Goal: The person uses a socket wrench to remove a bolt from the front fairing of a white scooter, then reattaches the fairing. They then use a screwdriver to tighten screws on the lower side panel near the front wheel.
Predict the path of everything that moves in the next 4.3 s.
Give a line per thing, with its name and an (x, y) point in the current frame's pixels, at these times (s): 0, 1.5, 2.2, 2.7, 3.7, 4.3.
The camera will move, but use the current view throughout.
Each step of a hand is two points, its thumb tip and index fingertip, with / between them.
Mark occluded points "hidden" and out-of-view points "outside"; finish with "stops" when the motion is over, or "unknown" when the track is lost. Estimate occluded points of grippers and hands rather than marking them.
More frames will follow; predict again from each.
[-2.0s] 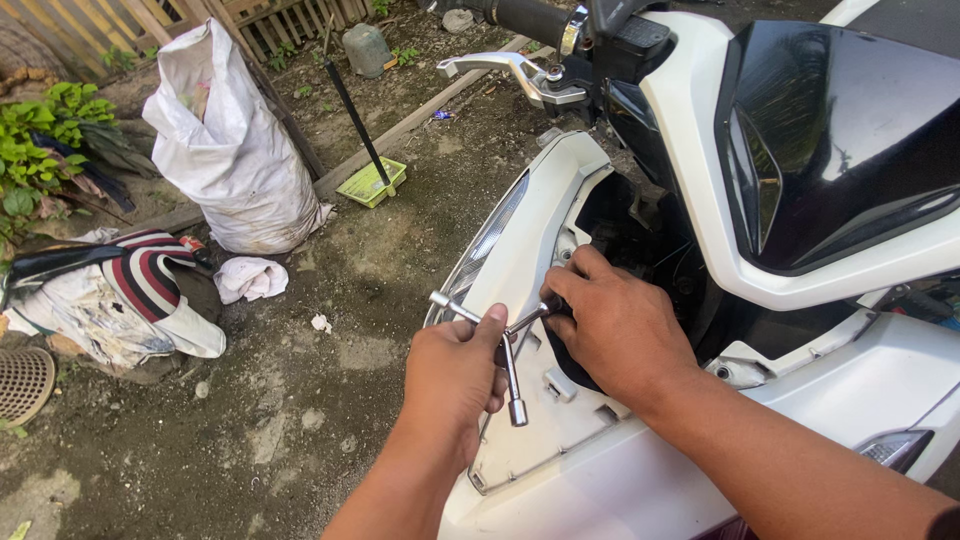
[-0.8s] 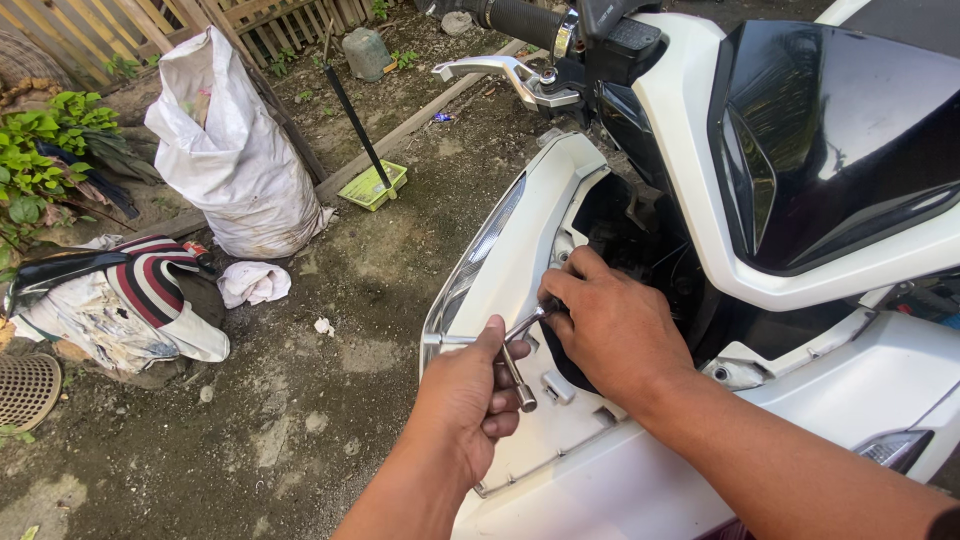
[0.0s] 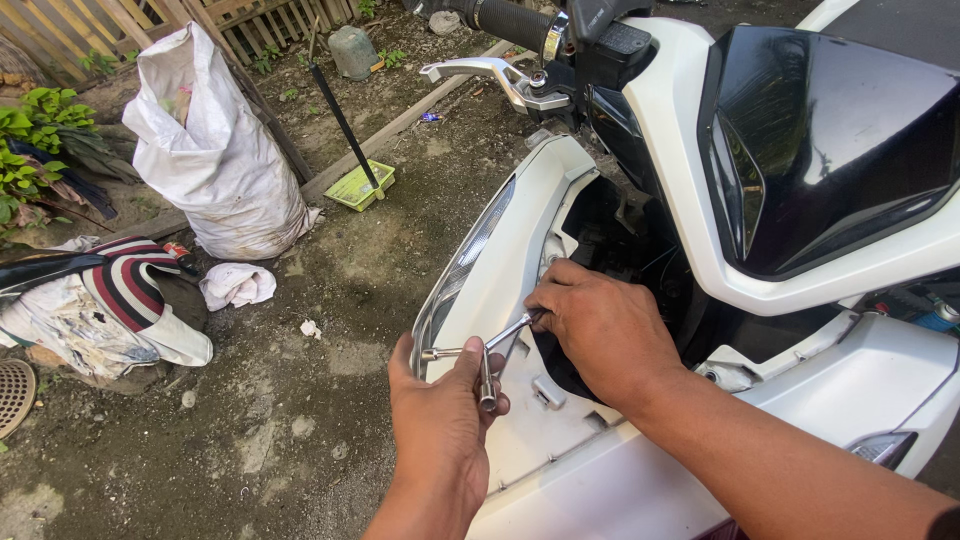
Y-shaped chrome socket wrench: (483, 351) (488, 360) (486, 341) (479, 357) (490, 314) (488, 335)
small silver bolts: hidden hidden hidden hidden (650, 262) (580, 348)
left hand: (471, 347)/(423, 344) (478, 339)/(466, 363) (505, 336)/(497, 381) (460, 333)/(502, 370) (487, 286)/(504, 326) (557, 334)/(535, 321)
right hand: (542, 318)/(529, 307) (543, 326)/(530, 313) (538, 329)/(526, 307) (528, 324)/(515, 316) (641, 215)/(633, 239) (574, 305)/(550, 301)

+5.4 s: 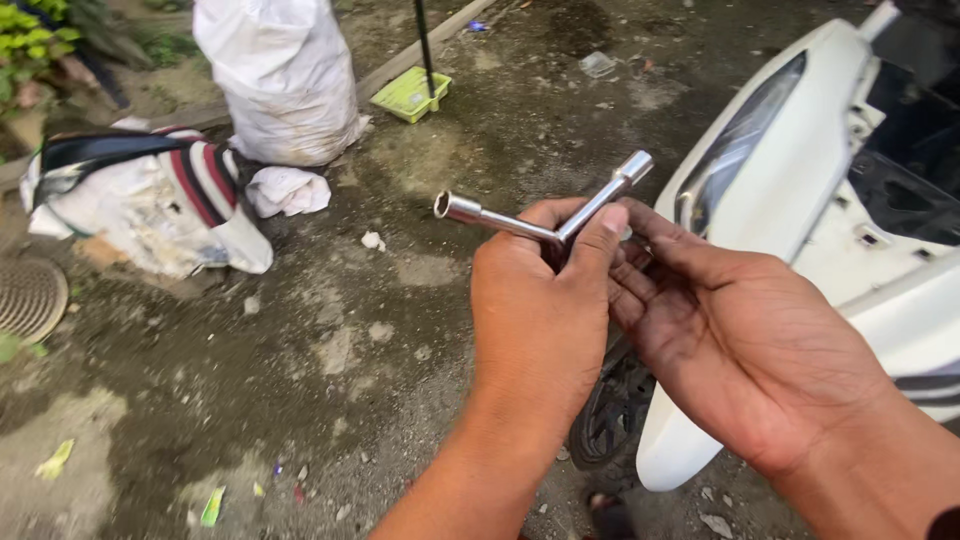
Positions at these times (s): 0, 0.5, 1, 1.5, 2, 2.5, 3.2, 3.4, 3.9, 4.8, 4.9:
Y-shaped chrome socket wrench: (558, 239) (591, 168) (594, 24) outside outside outside outside outside outside outside outside
small silver bolts: (627, 237) (667, 158) (646, 37) (577, 1) outside outside outside outside outside outside (794, 0)
left hand: (614, 213)/(614, 219) (643, 136)/(655, 148) outside/(645, 14) outside outside outside outside outside outside outside outside
right hand: (665, 212)/(611, 202) (699, 137)/(659, 152) (675, 4)/(644, 26) outside outside outside outside outside outside outside outside/(802, 5)

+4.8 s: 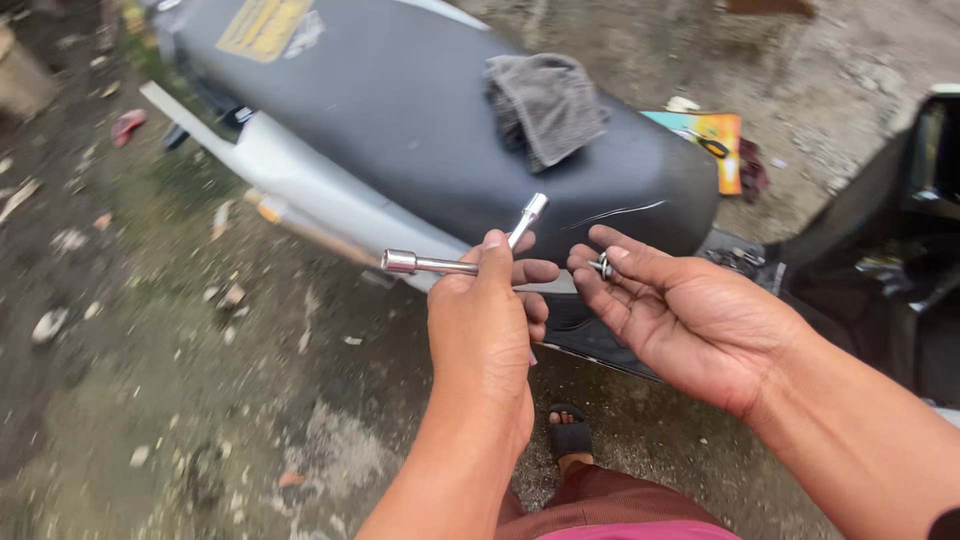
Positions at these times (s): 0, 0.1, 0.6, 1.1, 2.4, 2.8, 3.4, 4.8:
Y-shaped chrome socket wrench: (489, 270) (496, 222) (583, 211) (625, 276) (778, 315) outside outside (634, 350)
small silver bolts: (603, 266) (611, 244) (645, 286) (687, 333) hidden hidden hidden hidden
left hand: (492, 238)/(531, 243) (504, 188)/(540, 200) (599, 199)/(616, 223) (640, 275)/(650, 293) (797, 322)/(797, 336) outside outside (621, 364)/(623, 359)
right hand: (617, 246)/(590, 241) (627, 225)/(611, 224) (658, 278)/(649, 276) (701, 328)/(688, 324) (776, 334)/(785, 312) outside outside (698, 412)/(680, 410)

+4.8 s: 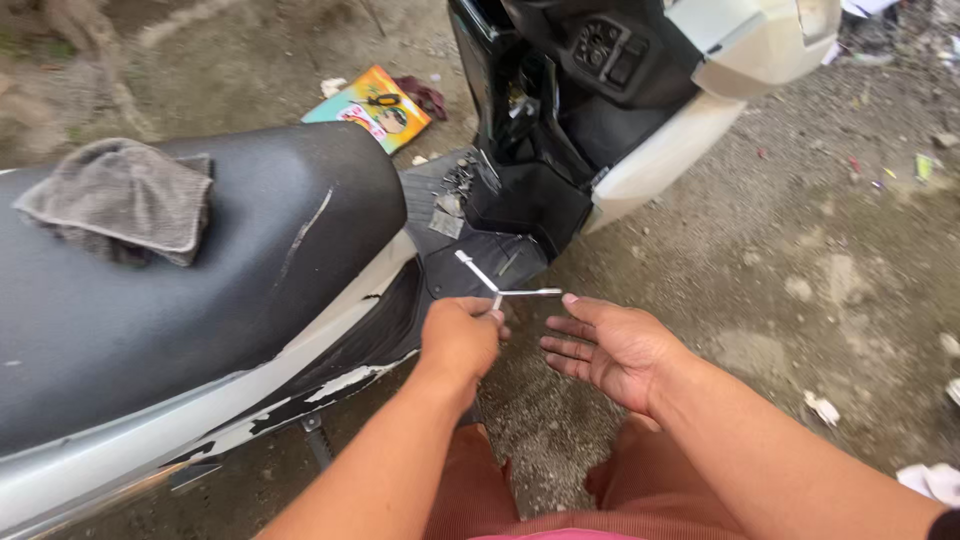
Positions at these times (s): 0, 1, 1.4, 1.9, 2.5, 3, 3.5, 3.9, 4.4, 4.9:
Y-shaped chrome socket wrench: (498, 293) (508, 250) (478, 232) (478, 232) (478, 232) hidden hidden hidden hidden hidden
white front fairing with headlight: (773, 37) (773, 37) (773, 37) (773, 37) (773, 37) (773, 37) outside outside outside outside
left hand: (499, 311)/(500, 305) (500, 264)/(500, 267) (503, 267)/(509, 270) (594, 120)/(608, 115) outside outside/(621, 28) outside/(616, 19) outside/(607, 8) outside/(593, 14) outside
right hand: (574, 298)/(565, 306) (521, 252)/(519, 246) (537, 283)/(531, 273) (619, 191)/(588, 184) outside outside outside outside outside outside

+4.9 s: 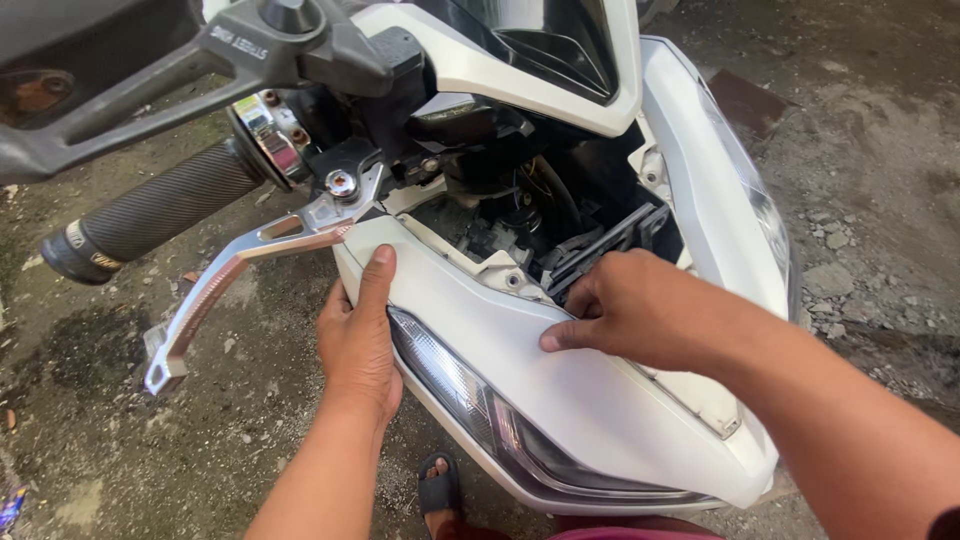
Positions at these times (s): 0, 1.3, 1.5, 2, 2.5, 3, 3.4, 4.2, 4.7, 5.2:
white front fairing with headlight: (487, 345) (487, 344) (454, 364) (508, 390) (494, 368) (459, 339) stops
left hand: (381, 254)/(384, 254) (376, 252)/(358, 222) (359, 266)/(356, 241) (342, 299)/(372, 283) (383, 264)/(408, 260) (388, 277)/(406, 279) (412, 304)/(449, 303) (389, 306)/(431, 309) (415, 297)/(442, 322) (402, 306)/(438, 312)
right hand: (532, 340)/(567, 326) (403, 247)/(434, 231) (387, 263)/(409, 216) (407, 305)/(442, 242) (433, 350)/(482, 322) (384, 357)/(435, 410) (438, 331)/(450, 380) (415, 311)/(449, 381) (437, 354)/(449, 391) (416, 331)/(442, 375)

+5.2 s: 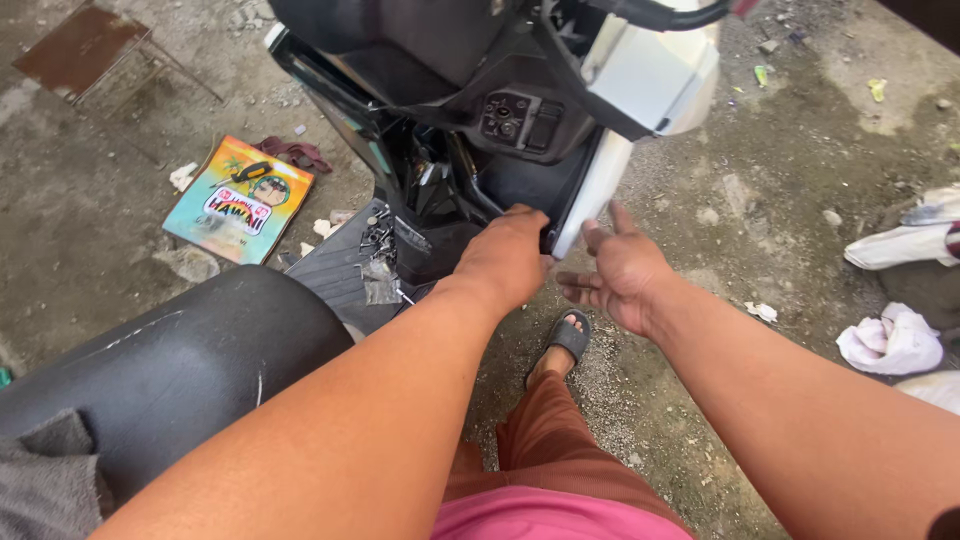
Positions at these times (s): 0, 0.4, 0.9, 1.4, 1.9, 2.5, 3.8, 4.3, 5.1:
white front fairing with headlight: (663, 72) (663, 72) (663, 72) (671, 75) (673, 73) (673, 67) (653, 72) (641, 83) (655, 80)
left hand: (546, 266)/(543, 222) (550, 266)/(539, 220) (579, 131)/(583, 144) (630, 69)/(625, 98) (618, 72)/(622, 101) (601, 83)/(588, 61) (646, 112)/(629, 142) (594, 64)/(587, 91) (571, 93)/(567, 117)
right hand: (585, 227)/(613, 206) (582, 232)/(601, 210) (723, 129)/(653, 169) (685, 56)/(712, 8) (693, 68)/(737, 36) (658, 77)/(690, 40) (674, 30)/(612, 93) (727, 64)/(633, 108) (733, 36)/(622, 98)

